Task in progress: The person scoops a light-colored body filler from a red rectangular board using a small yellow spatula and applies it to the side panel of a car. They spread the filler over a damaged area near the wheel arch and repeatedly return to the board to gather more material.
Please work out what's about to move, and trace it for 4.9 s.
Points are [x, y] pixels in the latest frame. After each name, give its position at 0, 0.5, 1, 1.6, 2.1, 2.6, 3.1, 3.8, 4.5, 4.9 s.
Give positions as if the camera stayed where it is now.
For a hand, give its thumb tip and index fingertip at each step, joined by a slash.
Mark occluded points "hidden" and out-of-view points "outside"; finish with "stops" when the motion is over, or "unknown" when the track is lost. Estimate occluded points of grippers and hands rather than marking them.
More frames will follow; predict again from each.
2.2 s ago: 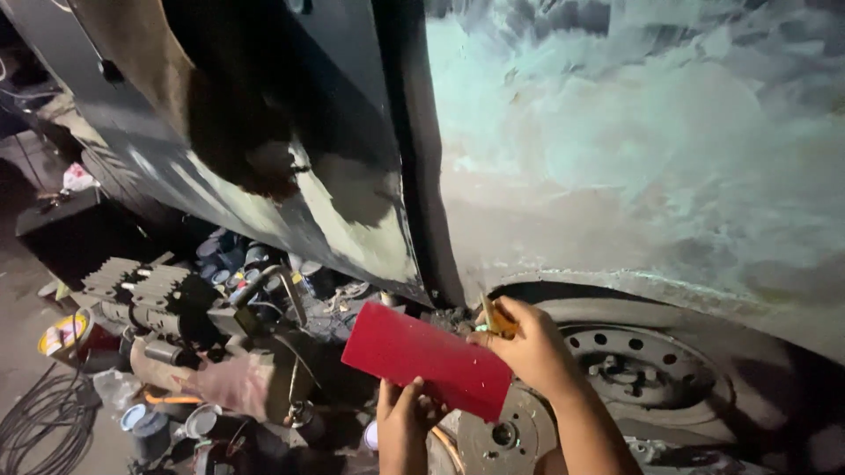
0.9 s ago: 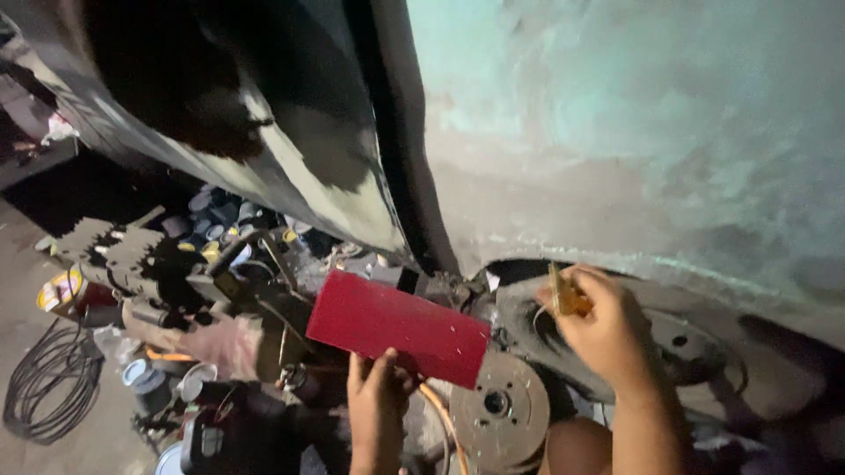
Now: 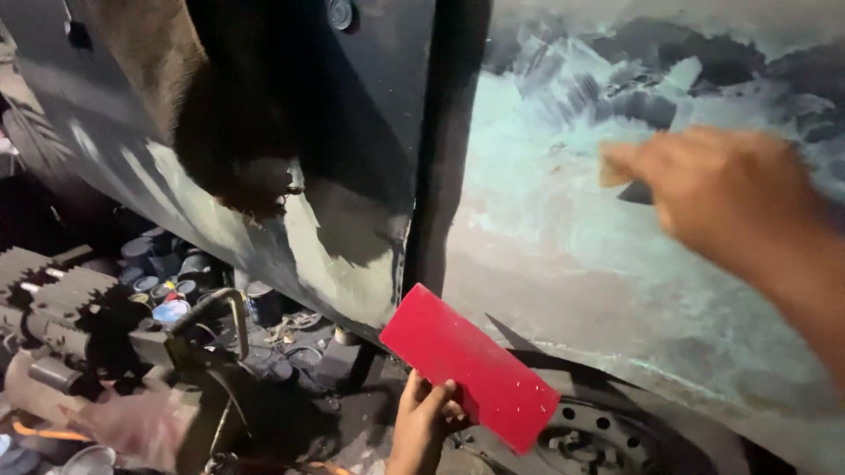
red rectangular board: [470, 368] [468, 372] [478, 370] [464, 359] [478, 355] [477, 355] [475, 355] [475, 347] [483, 347] [442, 388]
small yellow spatula: [615, 166] [610, 148] [607, 142] [598, 139] [592, 141] [583, 143] [577, 146] [568, 145] [498, 317] [513, 375]
left hand: [451, 383]/[446, 367] [452, 385]/[448, 366] [460, 384]/[455, 362] [454, 373]/[449, 359] [466, 370]/[462, 354] [465, 369]/[462, 351] [463, 368]/[462, 351] [463, 361]/[459, 359] [463, 369]/[461, 350] [413, 392]/[415, 362]
right hand: [653, 174]/[611, 151] [623, 134]/[632, 134] [613, 121]/[627, 141] [603, 113]/[623, 136] [602, 117]/[611, 136] [591, 119]/[605, 136] [598, 133]/[608, 148] [586, 147]/[590, 143] [505, 322]/[493, 301] [509, 380]/[500, 352]

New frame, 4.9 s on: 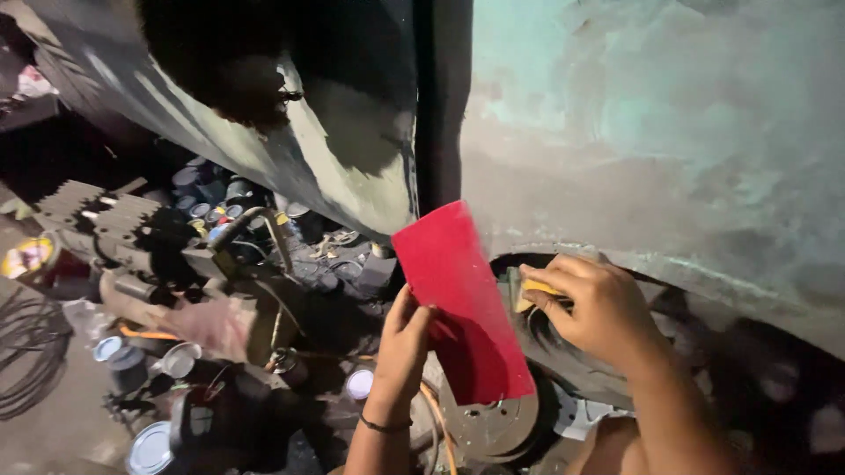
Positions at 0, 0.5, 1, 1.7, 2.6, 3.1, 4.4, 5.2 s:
red rectangular board: [462, 303] [425, 343] [417, 353] [421, 368] [423, 376] [422, 377] [420, 375] [406, 367]
small yellow spatula: [533, 290] [469, 316] [445, 321] [457, 314] [468, 297] [456, 315] [453, 318] [437, 345]
left hand: [433, 308]/[436, 279] [398, 336]/[401, 304] [387, 332]/[394, 314] [397, 336]/[414, 321] [402, 335]/[414, 316] [402, 335]/[416, 317] [398, 335]/[412, 317] [387, 342]/[396, 325]
right hand: [529, 295]/[520, 268] [473, 313]/[481, 313] [479, 325]/[452, 313] [490, 317]/[468, 309] [495, 308]/[475, 296] [490, 319]/[464, 302] [491, 330]/[458, 318] [480, 349]/[446, 345]

